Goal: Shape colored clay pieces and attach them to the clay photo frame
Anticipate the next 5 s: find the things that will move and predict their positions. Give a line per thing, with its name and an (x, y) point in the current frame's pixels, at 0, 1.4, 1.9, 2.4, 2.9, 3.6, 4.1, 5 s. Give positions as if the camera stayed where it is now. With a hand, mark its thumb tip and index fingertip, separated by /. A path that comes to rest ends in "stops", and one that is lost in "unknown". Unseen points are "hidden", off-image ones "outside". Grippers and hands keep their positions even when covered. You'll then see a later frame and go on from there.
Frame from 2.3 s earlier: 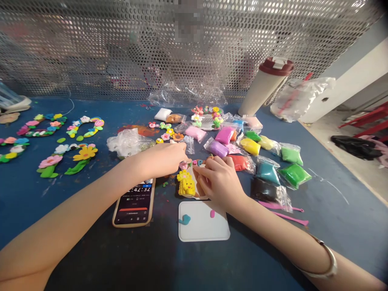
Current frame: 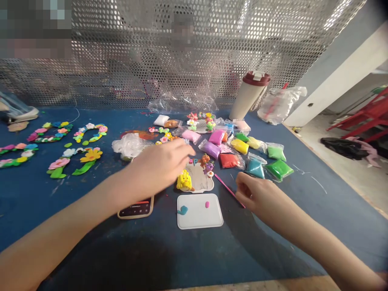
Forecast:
left hand: (189, 159)/(193, 159) (170, 123)/(171, 133) (175, 131)/(174, 140) (176, 133)/(175, 142) (176, 134)/(176, 144) (178, 137)/(178, 143) (179, 139)/(181, 144) (177, 141)/(181, 146)
right hand: (240, 191)/(241, 197) (198, 174)/(199, 183) (197, 177)/(196, 180) (199, 176)/(197, 180) (198, 176)/(196, 180) stops

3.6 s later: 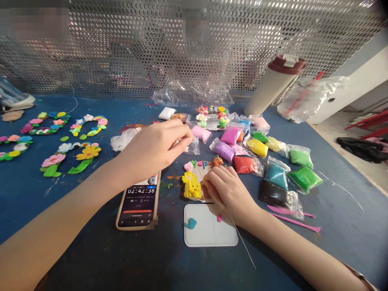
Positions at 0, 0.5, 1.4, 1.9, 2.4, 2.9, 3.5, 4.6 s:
long thin metal needle tool: (233, 223) (232, 223) (241, 230) (273, 235) (273, 237) (277, 235) (280, 236) (281, 236)
left hand: (190, 139)/(189, 145) (191, 141)/(192, 146) (188, 143)/(192, 148) (180, 158)/(193, 167) (188, 160)/(196, 171) (187, 159)/(196, 170) (183, 157)/(196, 164) (186, 158)/(199, 162)
right hand: (209, 183)/(207, 190) (210, 185)/(206, 190) (210, 183)/(210, 190) (238, 185)/(235, 189) (234, 189)/(232, 192) stops

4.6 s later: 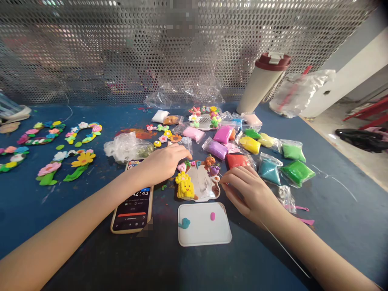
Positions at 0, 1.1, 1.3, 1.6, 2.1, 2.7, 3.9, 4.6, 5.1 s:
long thin metal needle tool: (267, 230) (226, 217) (225, 217) (225, 217) (226, 217) (226, 218) (226, 220) (235, 226) (278, 242)
left hand: (177, 159)/(190, 162) (176, 160)/(191, 161) (176, 162)/(191, 162) (178, 162)/(192, 162) (175, 162)/(187, 166) (176, 163)/(188, 167) (174, 160)/(190, 164) (174, 161)/(190, 164) (174, 149)/(175, 152)
right hand: (224, 185)/(222, 189) (203, 182)/(200, 188) (202, 182)/(200, 188) (201, 183)/(200, 189) (200, 182)/(199, 188) (202, 182)/(199, 188) (201, 183)/(200, 189) (206, 183)/(204, 190) (245, 196)/(237, 193)

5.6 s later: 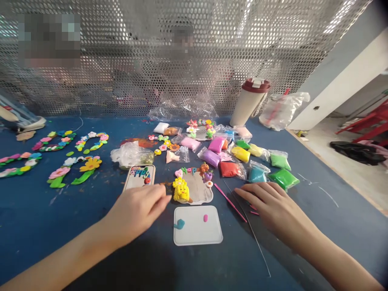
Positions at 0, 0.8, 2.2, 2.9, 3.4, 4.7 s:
teal clay piece: (180, 224) (178, 221) hidden (214, 210) (181, 230) (193, 225)
left hand: (166, 195)/(159, 207) (181, 222)/(185, 219) (203, 224)/(203, 250) (190, 207)/(188, 218) (182, 199)/(177, 206) (185, 198)/(183, 213)
right hand: (254, 198)/(236, 192) (209, 214)/(210, 220) (204, 238)/(194, 231) (225, 216)/(218, 214) (189, 223)/(187, 232) (209, 225)/(188, 215)

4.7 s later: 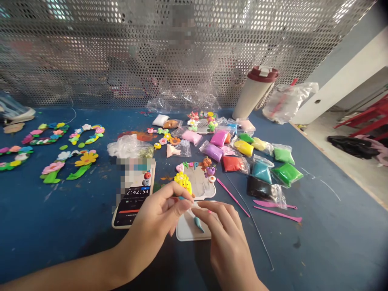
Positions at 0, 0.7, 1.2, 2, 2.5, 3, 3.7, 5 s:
teal clay piece: (198, 223) (198, 223) (197, 221) (207, 222) (205, 219) (213, 215) hidden hidden
left hand: (190, 196)/(188, 211) (193, 201)/(185, 245) (188, 194)/(183, 227) (199, 216)/(201, 216) (196, 218)/(204, 222) (193, 203)/(194, 215) (199, 211)/(195, 216) (169, 224)/(176, 227)
right hand: (213, 222)/(192, 212) (237, 221)/(217, 217) (202, 221)/(206, 223) (210, 217)/(209, 227) (212, 217)/(210, 227) (212, 216)/(209, 213) (198, 222)/(192, 228) (200, 228)/(189, 229)

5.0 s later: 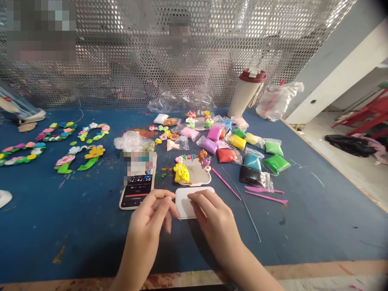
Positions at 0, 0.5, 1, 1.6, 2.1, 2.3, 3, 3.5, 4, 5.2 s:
teal clay piece: hidden (184, 204) (183, 204) (188, 211) (201, 208) stops
left hand: (169, 196)/(174, 200) (178, 202)/(176, 224) (189, 214)/(192, 235) (189, 212)/(194, 211) (199, 216)/(203, 200) (198, 211)/(202, 208) (193, 206)/(199, 209) (194, 208)/(203, 206) (193, 206)/(201, 206) (191, 207)/(199, 209)
right hand: (195, 202)/(186, 205) (196, 209)/(184, 208) (214, 216)/(204, 208) (202, 217)/(192, 203) (208, 208)/(204, 207) stops

